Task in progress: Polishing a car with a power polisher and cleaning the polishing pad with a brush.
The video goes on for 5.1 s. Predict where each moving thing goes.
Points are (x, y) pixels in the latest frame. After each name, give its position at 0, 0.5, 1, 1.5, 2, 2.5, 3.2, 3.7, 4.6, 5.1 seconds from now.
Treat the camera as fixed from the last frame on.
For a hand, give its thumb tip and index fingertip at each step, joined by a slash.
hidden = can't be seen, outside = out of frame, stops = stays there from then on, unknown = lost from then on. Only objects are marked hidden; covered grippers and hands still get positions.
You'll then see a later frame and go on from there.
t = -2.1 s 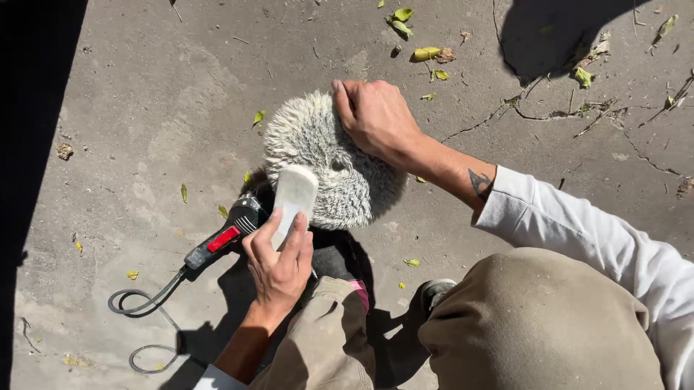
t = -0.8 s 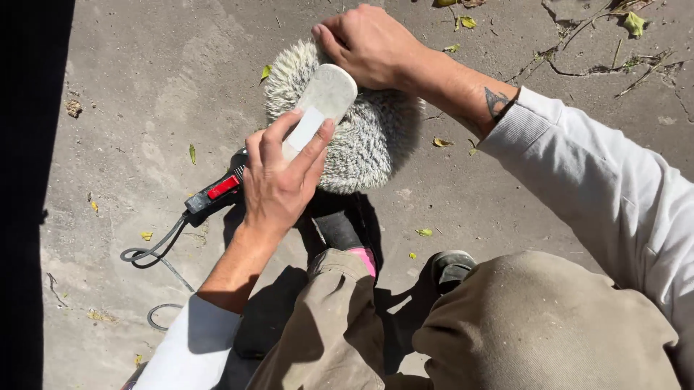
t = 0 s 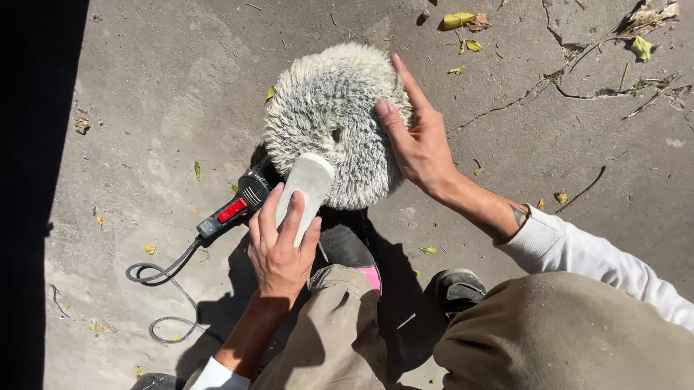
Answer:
white scrub brush: (299, 200) (324, 229) (312, 210) (311, 197) (323, 179) (323, 147) (303, 141) (275, 142) (297, 98) (286, 123)
power polisher with wool pad: (323, 141) (324, 156) (323, 155) (324, 150) (318, 152) (340, 167) (331, 155) (325, 152) (330, 158) (344, 158)
left hand: (317, 216)/(302, 189) (331, 237)/(326, 214) (321, 210)/(312, 186) (317, 208)/(315, 183) (333, 198)/(335, 173) (326, 175)/(336, 151) (314, 178)/(304, 152) (305, 180)/(284, 152) (319, 147)/(315, 113) (310, 163)/(298, 132)
right hand: (379, 110)/(383, 70) (362, 93)/(361, 98) (358, 90)/(354, 83) (350, 86)/(347, 70) (353, 93)/(349, 79) (359, 83)/(351, 69) (352, 74)/(352, 63) (351, 83)/(351, 70) (341, 79)/(340, 77) (341, 88)/(339, 83)

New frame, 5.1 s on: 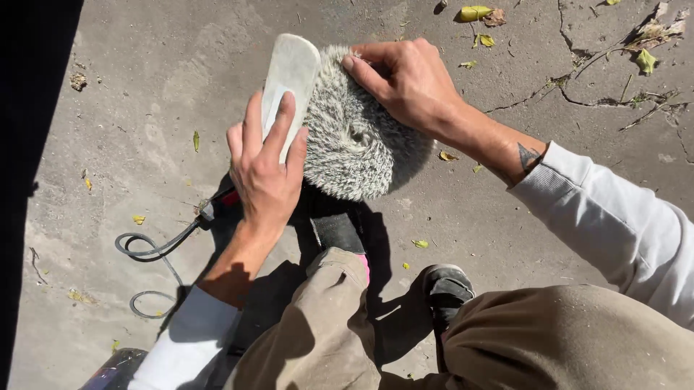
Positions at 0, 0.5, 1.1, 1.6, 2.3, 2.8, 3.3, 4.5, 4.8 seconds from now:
white scrub brush: (285, 100) (248, 178) (339, 209) (287, 67) (303, 190) (313, 194) (321, 170) (286, 186) (387, 188)
power polisher with wool pad: (342, 141) (336, 144) (327, 130) (336, 137) (328, 136) (332, 144) (333, 129) (336, 157) (336, 143)
left hand: (307, 143)/(297, 110) (273, 202)/(253, 176) (343, 230)/(345, 210) (302, 120)/(297, 78) (317, 202)/(309, 178) (320, 203)/(322, 182) (317, 186)/(327, 160) (275, 188)/(308, 190) (373, 209)/(396, 192)
right hand: (344, 68)/(342, 64) (428, 44)/(443, 40) (369, 94)/(394, 40) (367, 89)/(374, 57) (357, 92)/(360, 58) (360, 96)/(362, 61) (364, 86)/(368, 56) (337, 101)/(343, 84) (341, 104)/(350, 81)

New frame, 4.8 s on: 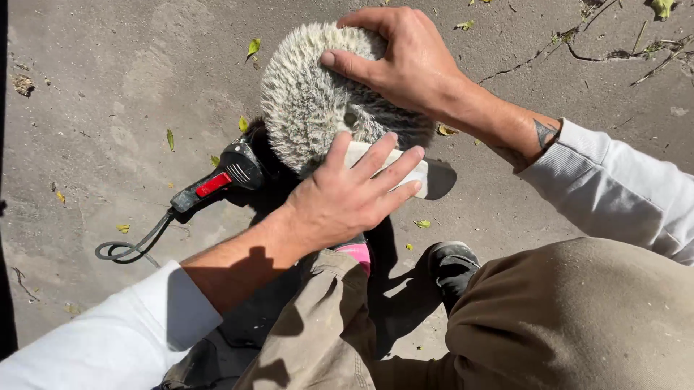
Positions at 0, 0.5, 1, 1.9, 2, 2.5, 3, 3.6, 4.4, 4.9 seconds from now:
white scrub brush: (390, 169) (393, 169) (401, 171) (414, 179) (399, 187) (409, 181) (365, 198) (243, 102) (361, 113) (274, 76)
power polisher with wool pad: (327, 119) (324, 116) (328, 113) (332, 123) (332, 124) (331, 119) (341, 131) (348, 128) (356, 152) (353, 136)
left hand: (375, 194)/(401, 173) (376, 178)/(405, 167) (381, 183)/(405, 170) (404, 191)/(416, 178) (381, 192)/(401, 185) (381, 184)/(398, 179) (342, 202)/(374, 201) (263, 146)/(286, 126) (343, 129)/(374, 128) (293, 98)/(323, 99)
right hand: (330, 71)/(339, 41) (343, 64)/(348, 37) (341, 61)/(349, 34) (340, 61)/(348, 34) (333, 62)/(343, 35) (341, 57)/(347, 43) (341, 72)/(342, 46) (388, 22)/(373, 53) (400, 17)/(360, 50) (417, 15)/(379, 38)

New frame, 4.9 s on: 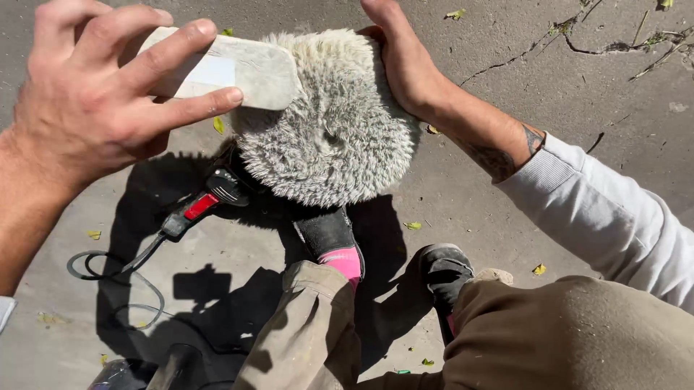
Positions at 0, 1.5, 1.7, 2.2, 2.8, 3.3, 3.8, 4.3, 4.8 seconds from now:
white scrub brush: (211, 70) (406, 145) (222, 27) (298, 85) (399, 154) (217, 90) (264, 131) (368, 182) (413, 167)
power polisher with wool pad: (314, 135) (318, 90) (326, 119) (326, 130) (323, 105) (333, 135) (329, 112) (321, 122) (321, 114)
left hand: (238, 96)/(271, 96) (378, 176)/(403, 170) (237, 74)/(277, 75) (318, 118)/(344, 122) (362, 163)/(394, 162) (249, 134)/(282, 134) (297, 162)/(326, 161) (358, 203)/(382, 196) (381, 185)/(413, 176)
right hand: (375, 1)/(342, 27) outside/(344, 60) outside/(353, 2) outside/(350, 13) (414, 23)/(367, 39) (366, 84)/(349, 69) (358, 77)/(339, 27) (357, 75)/(341, 29) (448, 1)/(363, 36)

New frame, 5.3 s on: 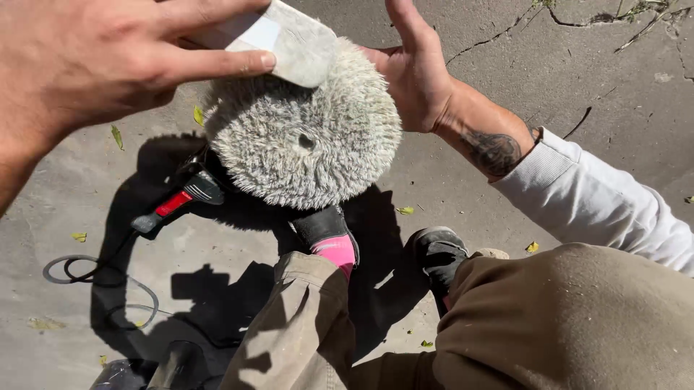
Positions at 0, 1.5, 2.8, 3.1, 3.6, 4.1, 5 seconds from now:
white scrub brush: (249, 30) (390, 170) (332, 138) (366, 162) (357, 197) (227, 143) (165, 56)
power polisher with wool pad: (295, 136) (290, 129) (290, 117) (276, 122) (284, 126) (299, 125) (292, 146)
left hand: (213, 69)/(280, 66) (367, 185)/(381, 177) (310, 160)/(340, 151) (340, 185)/(364, 179) (333, 222)/(354, 211) (221, 179)/(248, 166) (171, 73)/(210, 63)
right hand: outside/(333, 37) (310, 55)/(303, 74) (331, 54)/(311, 72) (320, 46)/(302, 58) (321, 39)/(302, 46) (338, 50)/(318, 45) (342, 52)/(318, 58)

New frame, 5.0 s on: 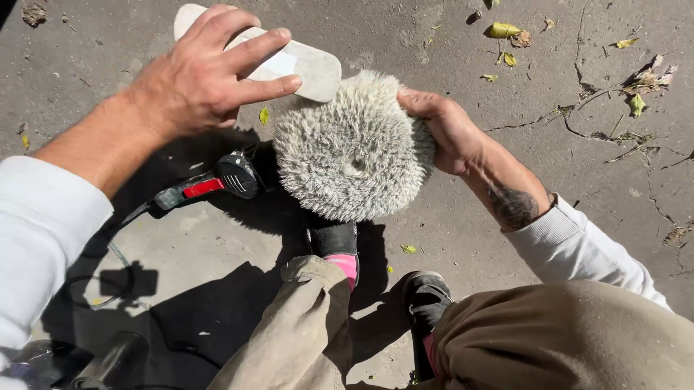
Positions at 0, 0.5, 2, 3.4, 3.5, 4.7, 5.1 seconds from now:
white scrub brush: (258, 54) (128, 46) (175, 51) stops
power polisher with wool pad: (336, 157) (322, 147) (317, 109) (300, 126) (265, 145) (42, 368) hidden
left hand: (268, 67)/(307, 70) (126, 87)/(135, 45) (267, 151)/(262, 140) (283, 165)/(258, 126) (251, 161)/(232, 127) (101, 350)/(75, 358) outside
right hand: (405, 94)/(381, 94) (392, 94)/(386, 67) (243, 249)/(217, 226) (283, 1)/outside (246, 37)/(265, 41) outside/(2, 366) outside

